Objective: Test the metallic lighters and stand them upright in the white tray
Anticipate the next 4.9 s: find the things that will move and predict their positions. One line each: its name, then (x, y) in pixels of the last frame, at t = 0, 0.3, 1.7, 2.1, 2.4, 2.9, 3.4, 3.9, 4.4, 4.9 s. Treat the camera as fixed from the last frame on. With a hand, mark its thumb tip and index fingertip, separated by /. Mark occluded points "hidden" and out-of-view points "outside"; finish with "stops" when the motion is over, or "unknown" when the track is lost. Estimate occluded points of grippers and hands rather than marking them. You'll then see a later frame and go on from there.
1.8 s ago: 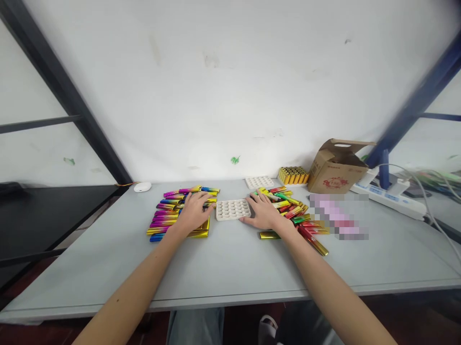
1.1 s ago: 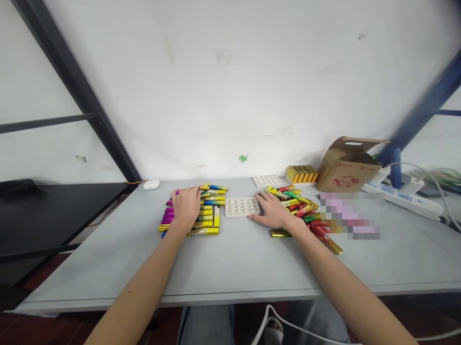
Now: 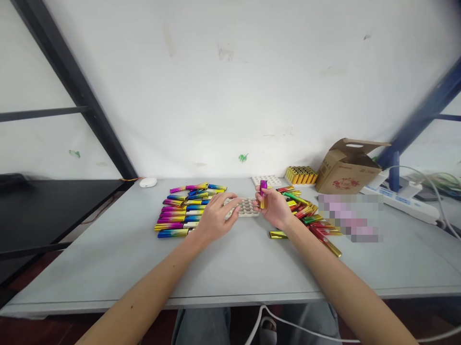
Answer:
magenta-gold metallic lighter: (263, 193) (263, 193) (266, 197) (265, 198) (266, 197) (256, 197) (234, 193) (235, 199) stops
left hand: (236, 209)/(243, 203) (238, 210)/(244, 202) (239, 213)/(243, 208) (239, 215)/(242, 211) (239, 215)/(242, 212) (230, 207)/(229, 203) (232, 213)/(229, 203) (232, 213)/(229, 209) (235, 215)/(233, 212) (213, 196)/(212, 189)
right hand: (261, 190)/(258, 190) (266, 183)/(260, 196) (265, 183)/(266, 203) (267, 182)/(266, 205) (265, 182)/(266, 205) (254, 190)/(249, 194) (233, 193)/(230, 192) (234, 199)/(230, 198) (235, 199)/(231, 196) (236, 205)/(235, 193)

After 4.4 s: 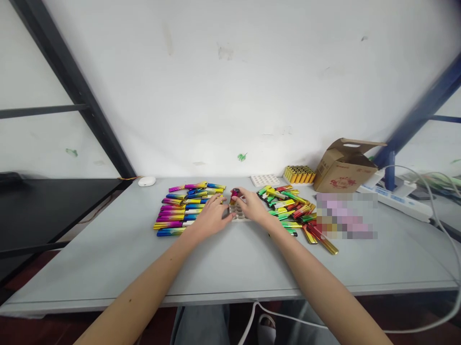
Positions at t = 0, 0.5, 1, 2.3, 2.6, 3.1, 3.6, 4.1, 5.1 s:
magenta-gold metallic lighter: (176, 196) (176, 196) hidden (245, 192) (257, 188) (256, 192) (255, 192) (259, 191) (256, 194)
left hand: (234, 213)/(232, 210) (212, 194)/(211, 187) (196, 191)/(200, 186) (227, 200)/(228, 185) (225, 198)/(229, 187) (225, 198)/(231, 190) (227, 198)/(231, 202) (228, 202)/(229, 209) (227, 199)/(229, 195)
right hand: (234, 197)/(230, 194) (235, 203)/(234, 191) (240, 196)/(240, 188) (237, 194)/(233, 194) (251, 186)/(253, 185) (252, 182)/(249, 187) (256, 178)/(252, 194) (261, 180)/(262, 196) (255, 183)/(259, 199)

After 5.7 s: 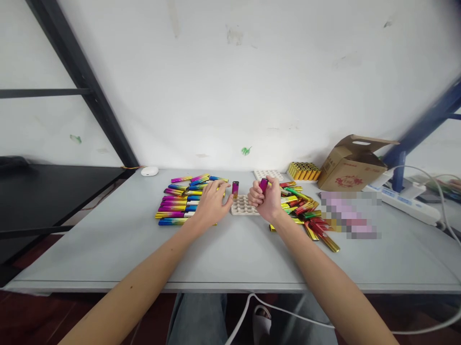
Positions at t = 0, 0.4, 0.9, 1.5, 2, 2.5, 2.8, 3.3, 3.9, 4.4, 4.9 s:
magenta-gold metallic lighter: (263, 186) (263, 186) (261, 186) (260, 186) (260, 187) (255, 187) (247, 185) (242, 190) stops
left hand: (230, 195)/(232, 188) (230, 196)/(230, 192) (229, 195)/(230, 191) (230, 196)/(230, 191) (230, 196)/(229, 191) (228, 194)/(226, 189) (230, 198)/(228, 192) (229, 200)/(227, 195) (200, 185)/(193, 182) (186, 190)/(188, 178) (185, 192)/(189, 178)
right hand: (264, 175)/(264, 191) (264, 176)/(265, 192) (264, 174)/(263, 191) (261, 176)/(263, 192) (260, 176)/(261, 192) (254, 176)/(250, 180) (247, 181)/(245, 179) (242, 191)/(236, 188) (243, 194)/(240, 194) stops

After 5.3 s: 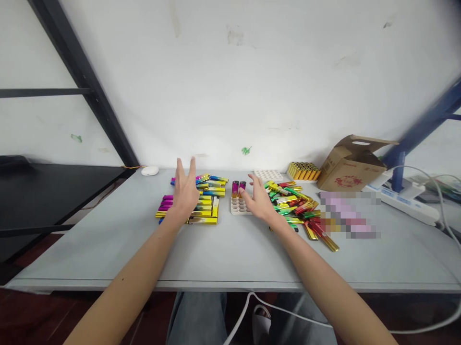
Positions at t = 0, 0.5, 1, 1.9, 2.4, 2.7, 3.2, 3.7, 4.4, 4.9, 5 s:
magenta-gold metallic lighter: hidden (235, 186) (254, 181) (262, 183) (260, 185) (266, 183) (263, 184) stops
left hand: (192, 184)/(194, 159) (233, 197)/(249, 182) (236, 193)/(236, 174) (229, 192)/(228, 180) (231, 197)/(229, 191) (231, 197)/(228, 192) (232, 201)/(226, 190) stops
right hand: (242, 189)/(247, 175) (240, 184)/(236, 182) (260, 171)/(255, 173) (273, 163)/(264, 181) (261, 173)/(261, 188) (269, 172)/(267, 188) (264, 174)/(264, 191) stops

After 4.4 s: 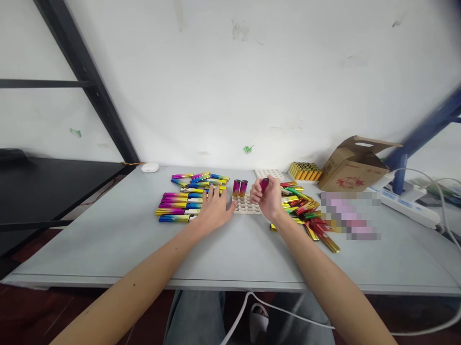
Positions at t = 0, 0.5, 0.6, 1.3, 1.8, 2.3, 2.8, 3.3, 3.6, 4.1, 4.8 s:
magenta-gold metallic lighter: (264, 184) (263, 184) (263, 184) (262, 185) (260, 182) (252, 186) (250, 187) (250, 188) (244, 189) stops
white slotted tray: (248, 205) (248, 205) (248, 205) (248, 205) (248, 205) (248, 205) (248, 205) (248, 205) (241, 204) (241, 205) (237, 205)
left hand: (235, 201)/(227, 192) (235, 202)/(227, 192) (234, 201)/(227, 192) (235, 201)/(227, 192) (234, 202)/(228, 192) (234, 202)/(228, 191) (234, 202)/(228, 192) (230, 195)/(226, 189) (193, 173)/(192, 170) (177, 178)/(180, 174) (181, 178)/(181, 176)
right hand: (266, 175)/(263, 190) (264, 176)/(263, 190) (264, 175)/(263, 190) (262, 177)/(263, 191) (257, 179)/(258, 178) (249, 183)/(247, 178) (248, 185)/(250, 177) (249, 194)/(248, 191) (246, 194)/(243, 193) stops

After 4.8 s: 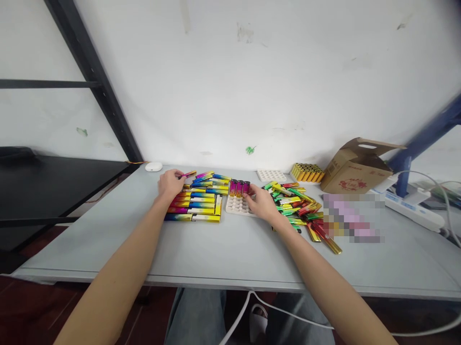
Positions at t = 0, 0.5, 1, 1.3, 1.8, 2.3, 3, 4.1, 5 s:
magenta-gold metallic lighter: (187, 175) (215, 174) (250, 181) (260, 181) (263, 183) (271, 181) (267, 183) stops
left hand: (184, 177)/(184, 176) (221, 176)/(220, 168) (236, 190)/(236, 175) (227, 184)/(231, 176) (228, 186)/(233, 186) (229, 187)/(231, 178) (239, 201)/(243, 184) (240, 201)/(243, 182) (238, 198)/(237, 178)
right hand: (245, 195)/(246, 195) (247, 190)/(244, 181) (242, 187)/(241, 186) (256, 175)/(255, 178) (258, 179)/(257, 177) (274, 172)/(274, 187) (269, 173)/(267, 187) (269, 174)/(266, 188) (265, 174)/(261, 176)

